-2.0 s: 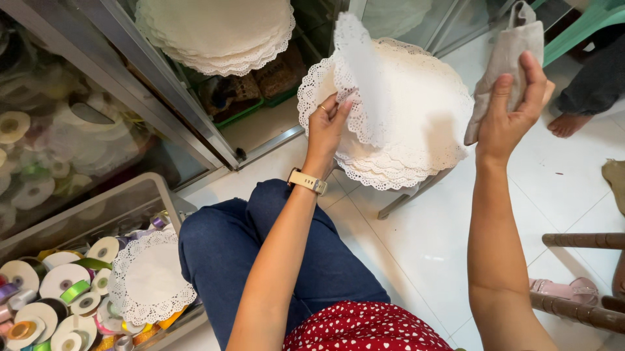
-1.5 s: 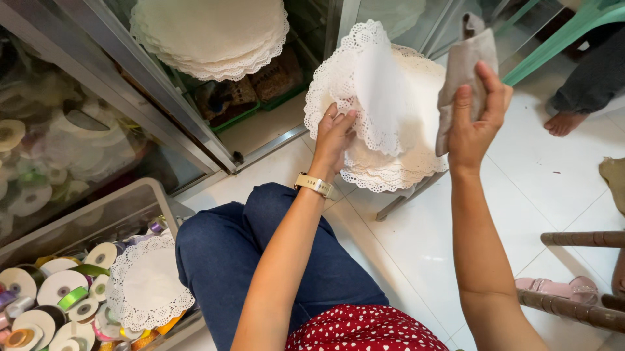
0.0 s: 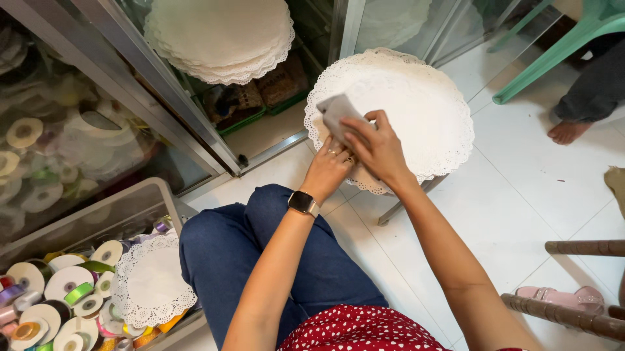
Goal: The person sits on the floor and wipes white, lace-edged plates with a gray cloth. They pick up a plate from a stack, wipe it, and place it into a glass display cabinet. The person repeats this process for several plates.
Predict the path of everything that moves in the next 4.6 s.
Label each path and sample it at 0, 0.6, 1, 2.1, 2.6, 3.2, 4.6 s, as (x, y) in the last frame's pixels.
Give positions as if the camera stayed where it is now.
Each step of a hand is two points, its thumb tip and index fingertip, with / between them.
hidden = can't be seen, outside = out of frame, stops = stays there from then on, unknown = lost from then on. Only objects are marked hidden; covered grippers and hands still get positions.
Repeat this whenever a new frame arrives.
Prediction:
gray cloth: (344, 119) (435, 92) (463, 94) (430, 99) (429, 123) (470, 77) (413, 89)
white lace-edged paper doily: (369, 115) (371, 114) (366, 113) (366, 113) (365, 114) (342, 73) (363, 111)
left hand: (353, 159)/(354, 159) (352, 164)/(363, 154) (352, 163)/(362, 154) (350, 164)/(362, 153) (354, 163)/(362, 152) (311, 123)/(304, 123) (321, 138)/(309, 127)
right hand: (346, 136)/(343, 121) (431, 102)/(436, 87) (456, 97)/(464, 83) (426, 102)/(433, 87) (429, 132)/(431, 118) (471, 72)/(483, 60) (416, 108)/(422, 101)

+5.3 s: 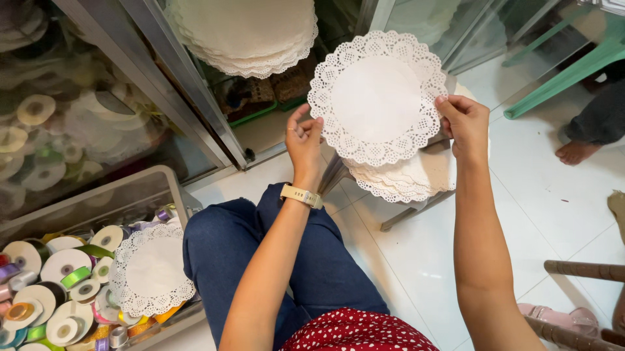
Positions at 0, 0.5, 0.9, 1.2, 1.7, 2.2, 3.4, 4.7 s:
gray cloth: (447, 98) (447, 98) (447, 98) (447, 98) (447, 98) (447, 98) (442, 101) (372, 119)
white lace-edged paper doily: (377, 98) (323, 41) (282, 11) (263, 3) (247, 2) (243, 0) (254, 29) (254, 29)
left hand: (320, 119)/(306, 107) (273, 84)/(264, 68) (245, 63)/(230, 50) (243, 63)/(224, 44) (234, 61)/(225, 38) (243, 62)/(236, 44) (327, 126)/(316, 110) (360, 152)/(357, 138)
right hand: (439, 98)/(438, 99) (385, 41)/(386, 42) (347, 11)/(348, 10) (325, 2)/outside (309, 3)/outside (300, 10)/(302, 10) (435, 116)/(442, 95) (377, 146)/(370, 126)

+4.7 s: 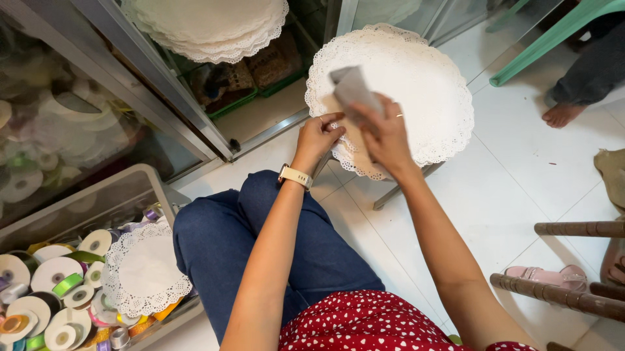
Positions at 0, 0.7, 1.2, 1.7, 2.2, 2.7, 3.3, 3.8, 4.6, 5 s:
gray cloth: (353, 95) (425, 72) (482, 85) (495, 72) (554, 54) (353, 103) (415, 59) (448, 70) (449, 71) (456, 65)
white lace-edged paper doily: (367, 94) (369, 94) (373, 94) (369, 77) (406, 62) (385, 103) (379, 102) stops
left hand: (346, 131)/(341, 117) (341, 132)/(342, 115) (332, 119)/(333, 104) (339, 84)/(350, 65) (388, 120)/(402, 120) (376, 149)/(374, 153) (371, 151)/(378, 149) stops
right hand: (361, 123)/(352, 102) (425, 94)/(418, 74) (470, 99)/(477, 74) (480, 86)/(495, 61) (526, 70)/(553, 45) (368, 128)/(356, 107) (414, 80)/(410, 62) (444, 84)/(444, 64) (445, 91)/(445, 73) (448, 79)/(449, 59)

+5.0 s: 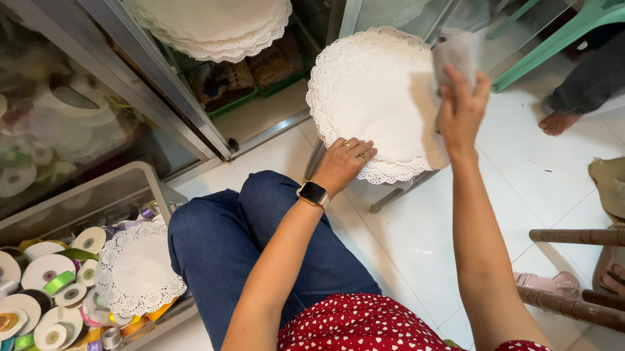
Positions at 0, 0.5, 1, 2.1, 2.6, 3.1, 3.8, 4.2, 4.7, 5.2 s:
gray cloth: (456, 73) (348, 76) (437, 53) (424, 75) stops
white lace-edged paper doily: (379, 103) (379, 103) (376, 96) (354, 106) (357, 102) (356, 90) (340, 55) (284, 25) outside outside
left hand: (368, 154)/(372, 154) (368, 153)/(373, 155) (340, 136)/(349, 135) (308, 123)/(296, 113) (302, 122)/(305, 113) (303, 117)/(295, 109) (277, 89)/(267, 83) (241, 73)/(218, 67) (210, 39)/(191, 21) (205, 38)/(180, 21)
right hand: (447, 86)/(449, 67) (354, 97)/(348, 86) (438, 69)/(432, 52) (394, 129)/(411, 125) (397, 125)/(417, 109) (405, 114)/(405, 115) (393, 68)/(394, 75) (339, 38)/(342, 45) outside outside

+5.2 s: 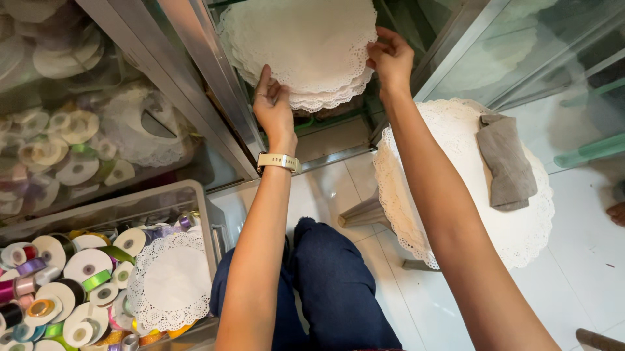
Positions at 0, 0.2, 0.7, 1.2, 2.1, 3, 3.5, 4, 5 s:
gray cloth: (506, 162) (506, 162) (506, 162) (506, 162) (494, 152) (503, 163) (516, 147) (524, 197) (524, 197)
white lace-edged paper doily: (309, 35) (307, 39) (301, 55) stops
white lace-edged paper doily: hidden hidden (443, 175) (443, 175) (440, 175) (445, 182) (447, 180) (440, 176) (414, 166)
left hand: (285, 87)/(265, 68) (284, 86)/(271, 63) (306, 108)/(299, 86) (398, 190)/(407, 177) (392, 186)/(371, 163) (439, 249)/(438, 236) (441, 238)/(435, 237) (433, 224)/(436, 204) (428, 210)/(418, 199)
right hand: (371, 45)/(375, 29) (370, 44)/(375, 30) (376, 51)/(378, 42) (515, 141)/(520, 129) (486, 173)/(520, 153) (491, 180)/(515, 156) (509, 164)/(528, 138) (460, 215)/(459, 208) (428, 219)/(428, 212)

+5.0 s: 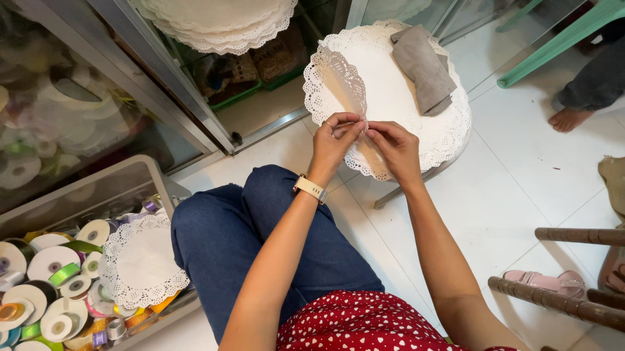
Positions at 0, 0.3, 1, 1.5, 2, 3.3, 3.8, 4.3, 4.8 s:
gray cloth: (423, 69) (423, 69) (423, 69) (416, 60) (410, 52) (455, 70) (357, 81) (456, 40) (422, 62)
white lace-edged paper doily: (345, 83) (347, 80) (389, 66) (434, 63) (372, 99) (374, 104) (385, 117) (388, 108) (356, 103)
white lace-edged paper doily: (340, 83) (342, 81) (350, 86) (355, 92) hidden hidden hidden hidden hidden
left hand: (365, 124)/(357, 117) (368, 125)/(361, 119) (350, 129)/(345, 132) (338, 118)/(320, 97) (321, 115)/(328, 126) (337, 128)/(338, 135) (344, 131)/(345, 140) (341, 120)/(339, 113) (317, 119)/(311, 114)
right hand: (365, 130)/(365, 124) (365, 131)/(366, 126) (421, 107)/(419, 106) (438, 106)/(438, 105) (399, 78)/(405, 63) (453, 86)/(455, 66) (363, 102)/(355, 86) (457, 58)/(455, 37) (402, 78)/(412, 71)

